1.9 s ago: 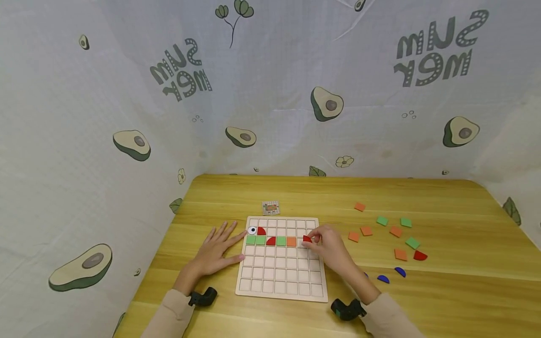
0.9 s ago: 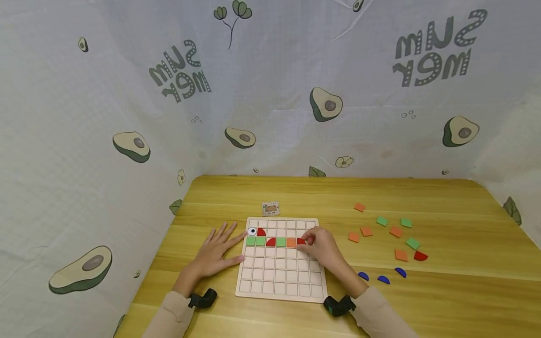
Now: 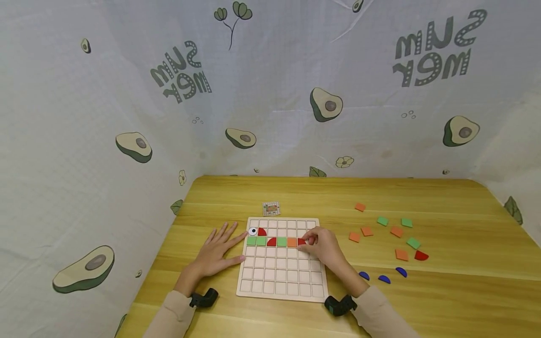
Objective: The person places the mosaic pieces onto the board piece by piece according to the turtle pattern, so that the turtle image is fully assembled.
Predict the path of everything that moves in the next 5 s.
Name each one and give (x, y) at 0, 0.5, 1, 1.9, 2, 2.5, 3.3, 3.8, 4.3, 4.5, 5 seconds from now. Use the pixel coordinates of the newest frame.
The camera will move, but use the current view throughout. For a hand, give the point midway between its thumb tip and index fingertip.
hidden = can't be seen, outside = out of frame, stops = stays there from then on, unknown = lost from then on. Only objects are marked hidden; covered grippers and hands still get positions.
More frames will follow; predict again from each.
green square tile: (383, 222) (383, 222) (383, 222) (383, 222) (383, 222) (383, 222) (382, 220) (383, 220) (383, 219) (383, 218) (373, 214)
right hand: (310, 246) (315, 241) (336, 230) (389, 215) (391, 215) (395, 220) (395, 223) (395, 223) (395, 221) (396, 219) (386, 217)

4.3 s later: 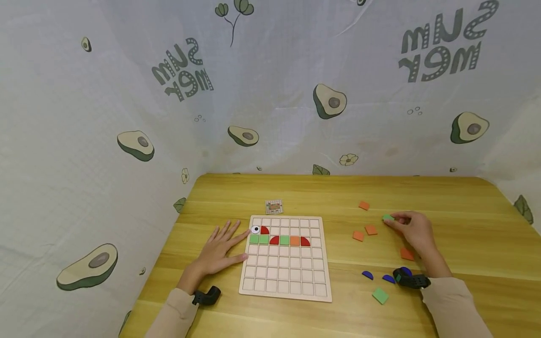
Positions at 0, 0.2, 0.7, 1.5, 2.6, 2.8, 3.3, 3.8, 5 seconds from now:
green square tile: (387, 218) (387, 217) (378, 213) (347, 220) (287, 237) (280, 239) (267, 246) (263, 248) (262, 249)
right hand: (400, 220) (400, 218) (390, 216) (358, 223) (296, 240) (289, 243) (275, 250) (271, 252) (274, 248)

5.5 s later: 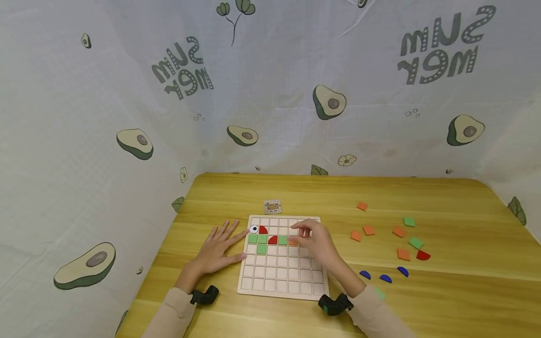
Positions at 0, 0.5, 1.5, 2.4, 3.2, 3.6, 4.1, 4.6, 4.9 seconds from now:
orange square tile: (356, 236) (356, 235) (356, 235) (356, 236) (345, 229) (319, 231) (289, 241) (273, 247) (272, 249)
right hand: (300, 236) (336, 229) (367, 236) (368, 240) (356, 231) (330, 234) (298, 245) (282, 251) (282, 253)

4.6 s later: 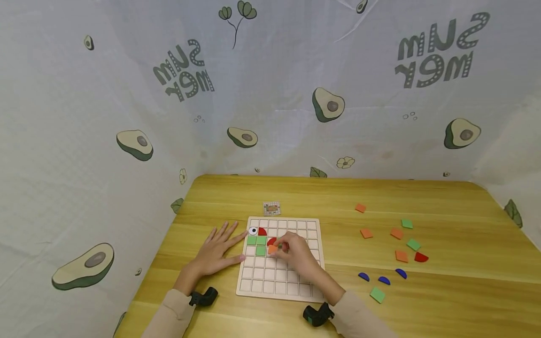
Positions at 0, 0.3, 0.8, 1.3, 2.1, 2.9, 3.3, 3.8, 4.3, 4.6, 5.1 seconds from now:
right hand: (282, 253) (281, 254) (281, 255) (280, 255) (290, 244) (341, 228) (366, 226) (377, 231) stops

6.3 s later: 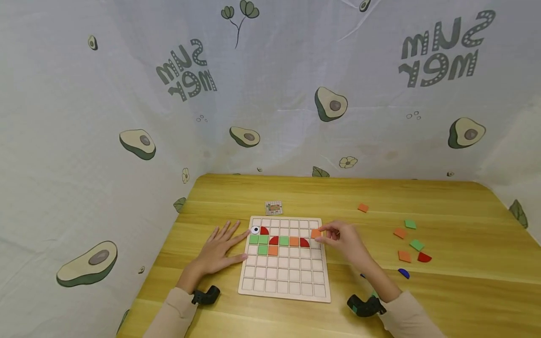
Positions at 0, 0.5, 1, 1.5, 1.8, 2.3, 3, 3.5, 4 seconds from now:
orange square tile: (316, 234) (293, 244) (285, 249) (285, 250) stops
right hand: (328, 238) (302, 249) (295, 253) (295, 253) (294, 254) (297, 256) (335, 232) (381, 217) (414, 216)

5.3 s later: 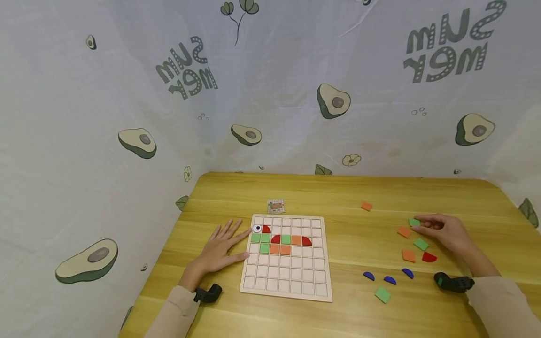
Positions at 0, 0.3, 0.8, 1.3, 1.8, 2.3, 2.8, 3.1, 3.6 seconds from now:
green square tile: (414, 223) (414, 223) (415, 222) (404, 214) (372, 218) (333, 235) (308, 245) (301, 248) (296, 250)
right hand: (428, 225) (428, 226) (429, 225) (417, 218) (383, 223) (344, 240) (319, 251) (311, 253) (306, 254)

